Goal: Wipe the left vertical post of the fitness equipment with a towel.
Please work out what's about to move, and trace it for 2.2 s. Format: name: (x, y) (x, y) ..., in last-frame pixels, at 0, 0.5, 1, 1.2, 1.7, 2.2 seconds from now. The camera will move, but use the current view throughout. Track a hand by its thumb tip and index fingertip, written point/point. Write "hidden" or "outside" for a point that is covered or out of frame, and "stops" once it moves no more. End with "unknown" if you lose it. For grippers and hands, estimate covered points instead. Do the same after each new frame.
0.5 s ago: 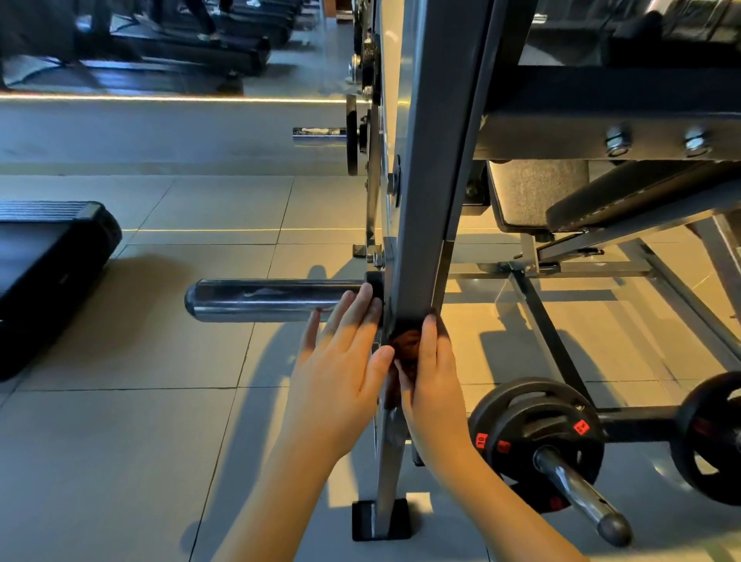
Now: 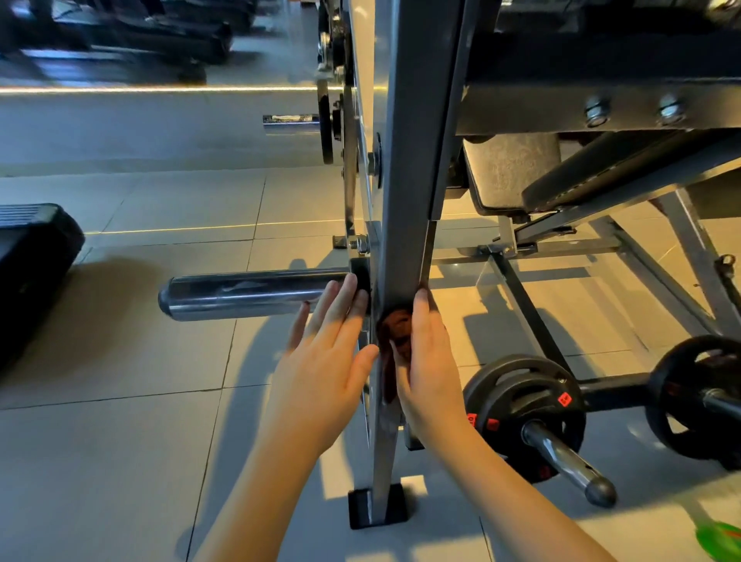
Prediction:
dark reddish-brown towel: hidden (399, 358) (400, 360) (397, 357) (393, 386) (392, 396)

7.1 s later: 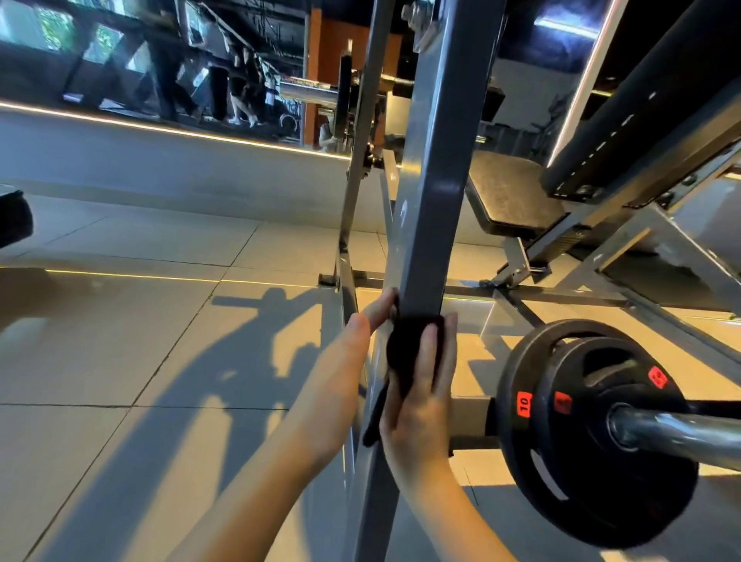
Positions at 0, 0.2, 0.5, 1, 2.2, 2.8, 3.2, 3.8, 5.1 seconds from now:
dark reddish-brown towel: hidden hidden hidden (396, 439) (388, 510) (388, 520) (403, 508) (403, 489) (460, 305)

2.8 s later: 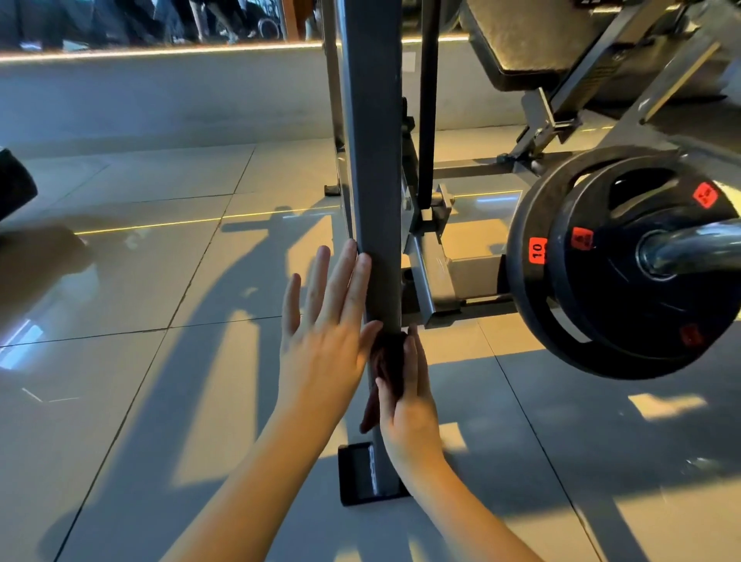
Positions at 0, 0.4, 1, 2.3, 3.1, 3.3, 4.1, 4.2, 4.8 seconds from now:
dark reddish-brown towel: (388, 369) (404, 358) (404, 344) (426, 102) outside outside outside outside outside
left hand: (375, 317)/(356, 251) (376, 287)/(366, 223) (373, 288)/(364, 225) (414, 45)/outside outside outside outside outside outside
right hand: (381, 372)/(414, 327) (392, 354)/(404, 304) (405, 334)/(405, 304) (416, 109)/(421, 42) outside outside outside outside outside

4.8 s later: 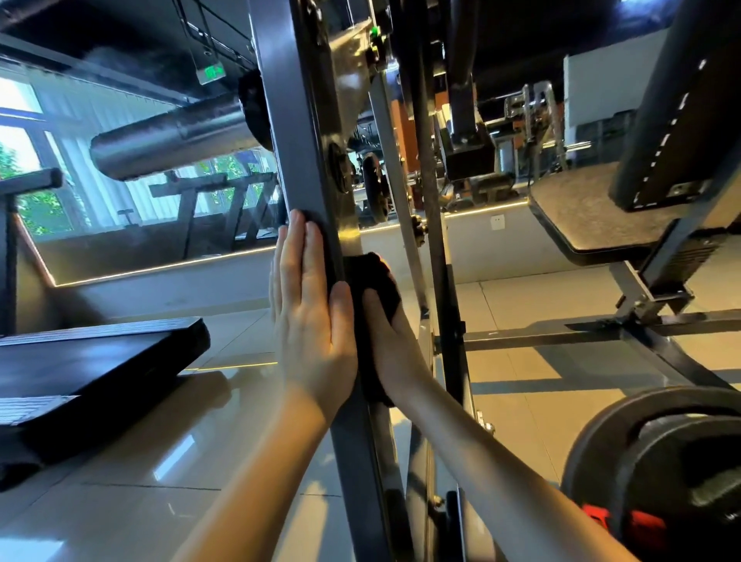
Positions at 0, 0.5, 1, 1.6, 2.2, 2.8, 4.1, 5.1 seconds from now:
dark reddish-brown towel: (373, 299) (376, 360) (393, 407) (394, 451) (401, 447) (395, 433) (411, 494) outside
left hand: (337, 280)/(304, 221) (341, 307)/(306, 249) (347, 332)/(316, 279) (354, 381)/(326, 327) (358, 410)/(329, 353) (357, 412)/(327, 358) (368, 460)/(338, 404) (380, 540)/(354, 486)
right hand: (361, 282)/(352, 262) (367, 358)/(364, 320) (378, 391)/(372, 359) (375, 436)/(383, 394) (390, 442)/(386, 404) (384, 425)/(380, 388) (397, 479)/(385, 448) outside/(411, 554)

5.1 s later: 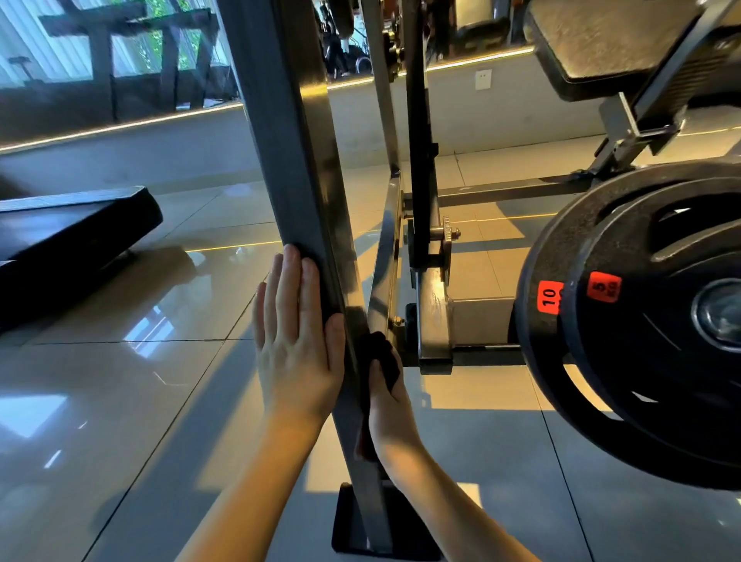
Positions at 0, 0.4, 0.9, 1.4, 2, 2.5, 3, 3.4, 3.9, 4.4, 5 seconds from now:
dark reddish-brown towel: (377, 365) (376, 386) (376, 411) (379, 426) (422, 337) (428, 320) (427, 286) (429, 285) (422, 308) (419, 308) (420, 324)
left hand: (331, 306)/(301, 257) (345, 356)/(321, 305) (348, 373)/(328, 323) (353, 375)/(329, 321) (372, 333)/(384, 286) (384, 335)/(385, 287) stops
right hand: (369, 360)/(367, 339) (368, 379)/(368, 352) (359, 393)/(368, 368) (372, 414)/(376, 387) (421, 341)/(435, 305) (425, 319)/(438, 309) (418, 290)/(443, 281) (423, 293)/(437, 279) (425, 330)/(428, 325) (416, 326)/(423, 271) (414, 330)/(425, 288)

